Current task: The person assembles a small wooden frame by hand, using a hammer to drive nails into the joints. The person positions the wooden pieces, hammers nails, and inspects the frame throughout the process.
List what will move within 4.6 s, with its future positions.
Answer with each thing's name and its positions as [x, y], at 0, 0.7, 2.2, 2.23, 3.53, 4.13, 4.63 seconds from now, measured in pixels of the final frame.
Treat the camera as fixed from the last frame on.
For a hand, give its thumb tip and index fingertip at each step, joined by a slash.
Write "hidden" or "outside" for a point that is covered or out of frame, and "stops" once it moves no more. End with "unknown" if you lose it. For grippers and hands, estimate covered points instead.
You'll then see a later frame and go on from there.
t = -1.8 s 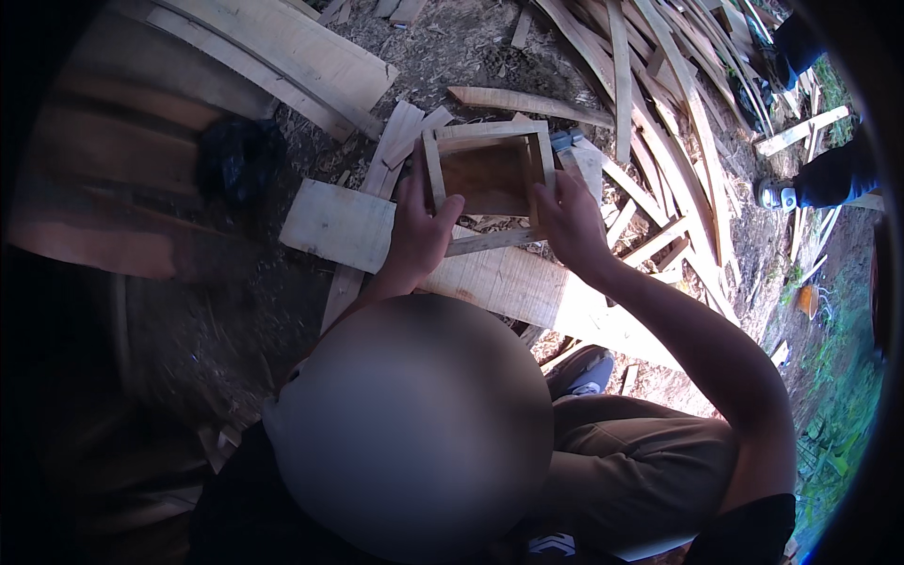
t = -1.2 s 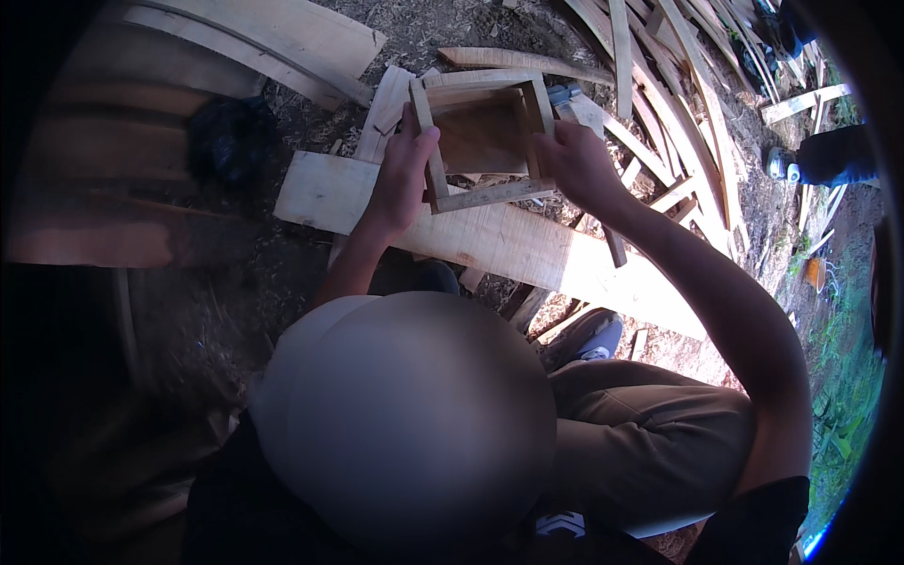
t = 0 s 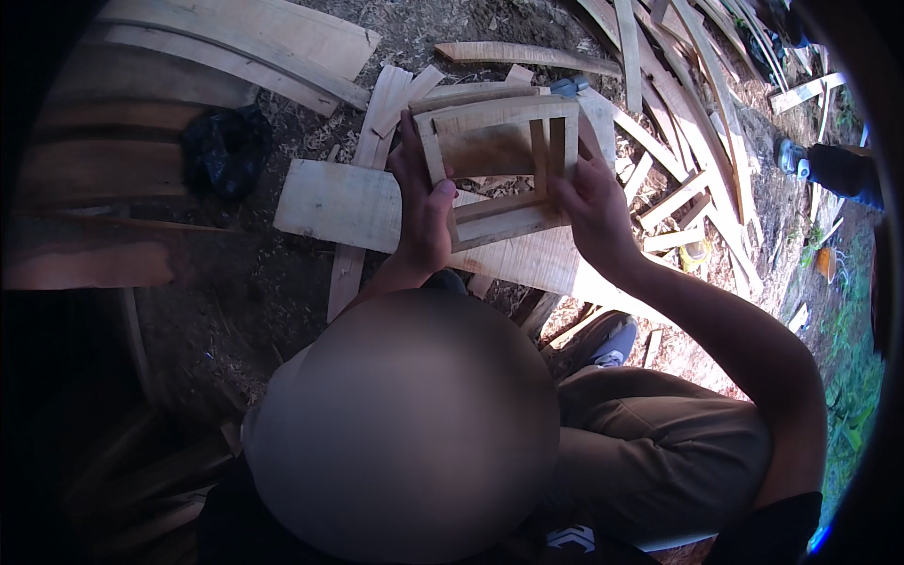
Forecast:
small square wooden frame: [497, 169] [494, 173] [509, 184] [509, 184] [488, 145] [537, 99] [491, 42]
left hand: [446, 191]/[405, 121] [445, 201]/[402, 126] [465, 230]/[412, 158] [465, 231]/[412, 158] [440, 146]/[405, 99] [420, 138]/[422, 110] [409, 119]/[421, 95]
right hand: [554, 177]/[562, 185] [553, 174]/[558, 185] [559, 190]/[556, 191] [560, 190]/[556, 191] [542, 138]/[545, 170] [589, 91]/[591, 91] [553, 136]/[534, 89]

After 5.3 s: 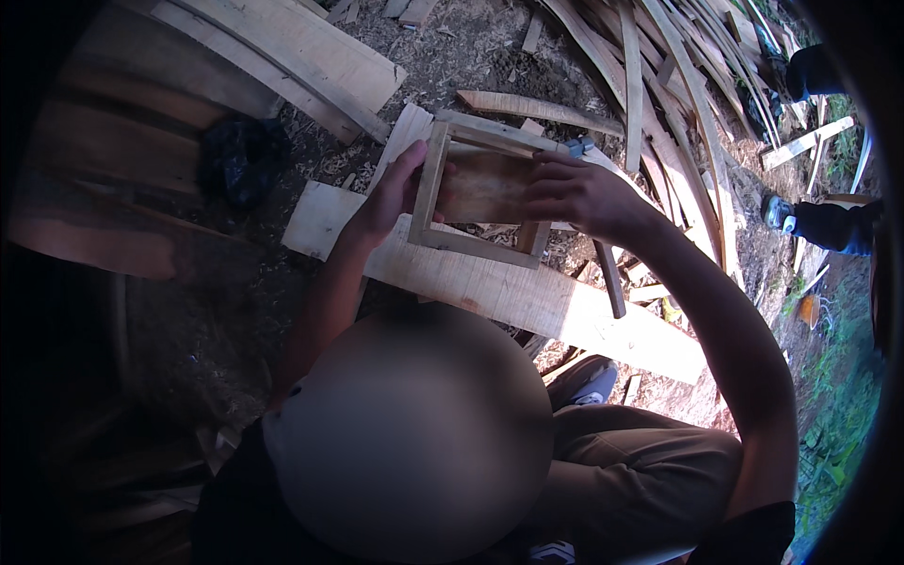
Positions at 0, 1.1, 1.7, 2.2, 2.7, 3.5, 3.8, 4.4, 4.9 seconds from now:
small square wooden frame: [489, 188] [488, 191] [488, 189] [487, 189] [480, 190] [484, 163] [490, 172] [489, 173] [500, 175]
small square wooden frame: [487, 188] [483, 193] [482, 191] [483, 190] [476, 194] [479, 131] [481, 141] stops
left hand: [415, 140]/[449, 158] [459, 169]/[445, 144] [451, 169]/[439, 137] [450, 165]/[439, 133] [422, 142]/[442, 157] [424, 160]/[403, 90] [446, 195]/[428, 121] [406, 187]/[416, 124] [382, 181]/[421, 129]
right hand: [552, 219]/[521, 208] [530, 201]/[525, 203] [533, 194]/[530, 216] [532, 193]/[531, 217] [529, 196]/[521, 199] [538, 182]/[544, 146] [537, 190]/[550, 149] [546, 186]/[555, 149] [552, 184]/[559, 148]

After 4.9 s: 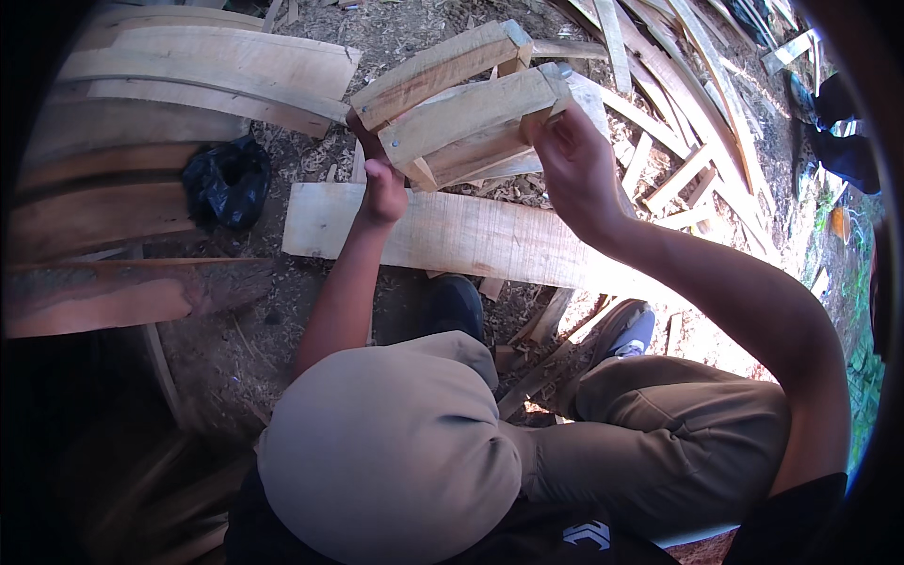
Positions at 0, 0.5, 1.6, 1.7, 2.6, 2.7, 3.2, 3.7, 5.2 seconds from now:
small square wooden frame: [475, 127] [458, 115] [479, 114] [478, 113] [483, 113] [483, 114] [480, 117] [479, 122] [471, 121]
small square wooden frame: [445, 93] [438, 82] [451, 79] [450, 78] [455, 82] [454, 82] [455, 83] [464, 89] [460, 108]
left hand: [350, 167]/[384, 102] [340, 167]/[371, 110] [455, 149]/[395, 104] [453, 150]/[395, 105] [461, 149]/[402, 99] [460, 149]/[398, 99] [447, 151]/[402, 105] [439, 144]/[406, 97] [401, 107]/[406, 86]
right hand: [534, 122]/[532, 82] [520, 99]/[524, 57] [526, 84]/[521, 72] [525, 82]/[521, 70] [530, 78]/[522, 61] [527, 79]/[521, 62] [528, 114]/[506, 15] [533, 111]/[533, 30] [524, 128]/[523, 67]

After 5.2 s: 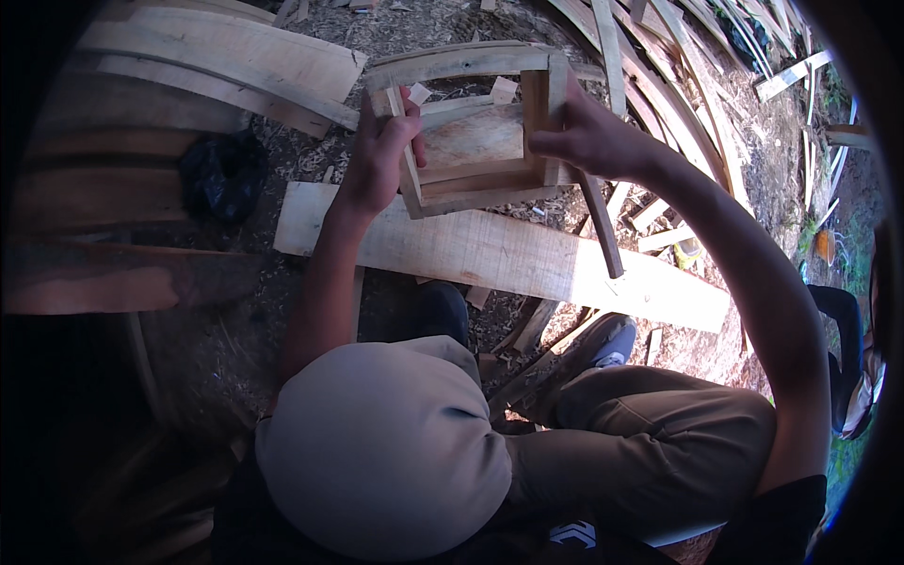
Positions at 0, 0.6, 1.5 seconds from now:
small square wooden frame: [463, 120] [468, 134] [474, 145]
left hand: [409, 115]/[413, 95] [408, 111]/[418, 110] [412, 112]/[423, 113]
right hand: [522, 144]/[525, 85] [528, 151]/[537, 67] [530, 156]/[544, 68]

